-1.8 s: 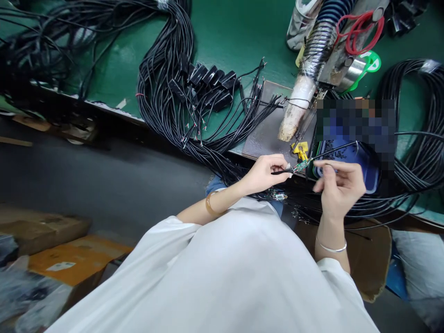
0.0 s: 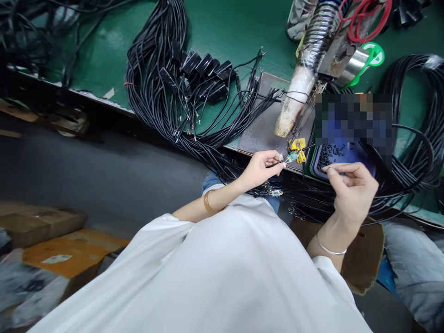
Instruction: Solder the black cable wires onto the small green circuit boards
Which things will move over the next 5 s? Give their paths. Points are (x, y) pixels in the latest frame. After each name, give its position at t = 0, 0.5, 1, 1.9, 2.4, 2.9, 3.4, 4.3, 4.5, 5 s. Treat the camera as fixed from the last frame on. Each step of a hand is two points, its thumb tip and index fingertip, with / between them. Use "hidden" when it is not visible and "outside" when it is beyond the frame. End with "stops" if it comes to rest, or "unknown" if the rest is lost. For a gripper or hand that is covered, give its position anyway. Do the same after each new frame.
black cable with stripped wires: (276, 164) (277, 165) (274, 166) (274, 169) (273, 170) (269, 166) (272, 151) (275, 152) (274, 156) (274, 149)
left hand: (288, 166)/(280, 168) (288, 166)/(282, 169) (286, 168)/(281, 172) (282, 170)/(278, 173) (283, 170)/(276, 173) (285, 169)/(283, 171) (289, 153)/(285, 157) (289, 155)/(286, 158) (287, 160)/(286, 156) (286, 153)/(286, 152)
right hand: (328, 168)/(332, 171) (296, 166)/(296, 168) (297, 167)/(294, 166) (292, 172)/(289, 165) (289, 172)/(288, 163) (304, 163)/(300, 161) (294, 160)/(295, 163) (295, 163)/(294, 163) (297, 160)/(296, 162) (295, 159)/(295, 161)

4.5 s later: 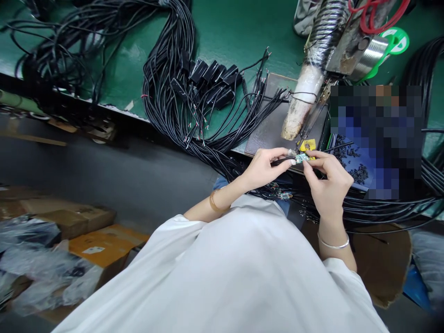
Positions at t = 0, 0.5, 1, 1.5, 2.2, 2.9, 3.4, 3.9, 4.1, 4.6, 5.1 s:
small green circuit board with black lead: (301, 158) (299, 154) (302, 152) (303, 150) (301, 156) (303, 149) (300, 167) (266, 215) (266, 215) (266, 215) hidden
black cable with stripped wires: (280, 161) (281, 154) (284, 148) (283, 148) (282, 160) (282, 152) (284, 164) (246, 213) (246, 213) (246, 213) hidden
thin silver solder wire: hidden hidden hidden hidden hidden hidden hidden hidden (339, 163) (341, 154) (321, 165)
left hand: (295, 163)/(295, 159) (294, 156)/(294, 155) (301, 156)/(293, 154) (300, 153)/(291, 156) (291, 162)/(293, 159) (294, 152)/(293, 152) (295, 171)/(288, 168) (277, 196)/(273, 196) (255, 132)/(255, 130) (242, 117)/(239, 121) (271, 122)/(269, 121)
right hand: (306, 164)/(305, 165) (304, 162)/(304, 164) (304, 160)/(304, 163) (304, 159)/(304, 160) (305, 161)/(306, 164) (302, 157)/(302, 159) (316, 169)/(316, 172) (346, 188)/(340, 185) (310, 176)/(309, 178) (316, 184)/(311, 179) (301, 197)/(295, 189)

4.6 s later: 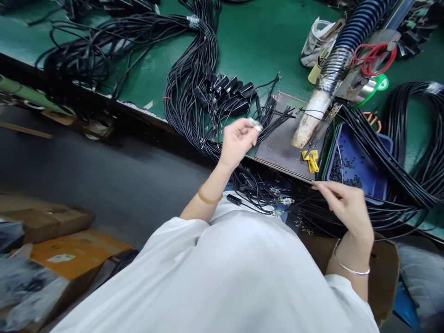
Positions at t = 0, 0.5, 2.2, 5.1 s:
black cable with stripped wires: hidden (279, 127) (286, 149) (291, 174)
thin silver solder wire: (341, 164) (323, 173) hidden hidden
left hand: (262, 125)/(257, 129) (282, 132)/(280, 131) (292, 151)/(290, 151) (310, 189)/(302, 184)
right hand: (319, 189)/(314, 185) (305, 201)/(299, 193) unknown

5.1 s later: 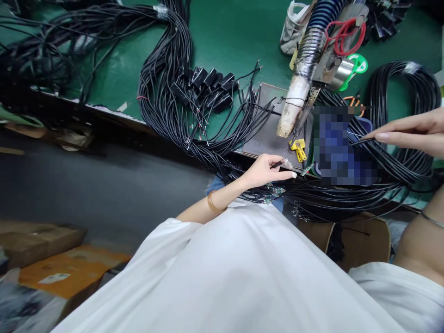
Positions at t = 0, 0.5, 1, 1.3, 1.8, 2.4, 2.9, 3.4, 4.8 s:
small green circuit board with black lead: hidden (293, 164) (291, 165) (294, 167) (297, 161) (295, 152) (294, 148) (294, 145) (292, 153)
black cable with stripped wires: (279, 164) (278, 165) (279, 162) (282, 161) (280, 156) (277, 152) (277, 148) (277, 146) (274, 154)
left hand: (298, 176)/(291, 173) (295, 171)/(281, 176) (293, 162)/(287, 174) (296, 164)/(291, 176) (293, 162)/(286, 164) (292, 155)/(284, 163) (289, 150)/(285, 158) (287, 148)/(279, 156) (287, 154)/(285, 161)

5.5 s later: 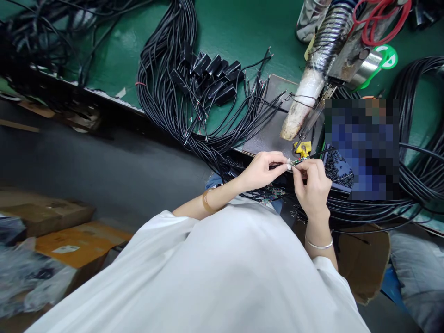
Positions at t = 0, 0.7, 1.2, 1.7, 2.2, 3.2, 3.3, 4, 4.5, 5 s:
small green circuit board with black lead: (296, 163) (297, 165) (295, 160) (295, 163) (293, 166) (296, 162) (296, 160) (297, 154) stops
black cable with stripped wires: (277, 165) (276, 165) (274, 161) (274, 164) (275, 165) (276, 161) (276, 159) (279, 157) stops
thin silver solder wire: hidden hidden hidden (353, 147) (351, 147) (347, 147) (346, 149) (341, 147) stops
left hand: (291, 166)/(290, 172) (293, 168)/(286, 174) (293, 164)/(284, 169) (288, 165)/(283, 172) (290, 167)/(285, 174) (290, 162)/(288, 167) (291, 159)/(288, 167) (288, 154)/(287, 161) stops
right hand: (295, 171)/(296, 171) (333, 178)/(337, 169) (298, 173)/(300, 170) (310, 171)/(312, 169) (293, 169)/(294, 168) (299, 173)/(300, 172) (299, 171)/(299, 172) (298, 168)/(299, 170) stops

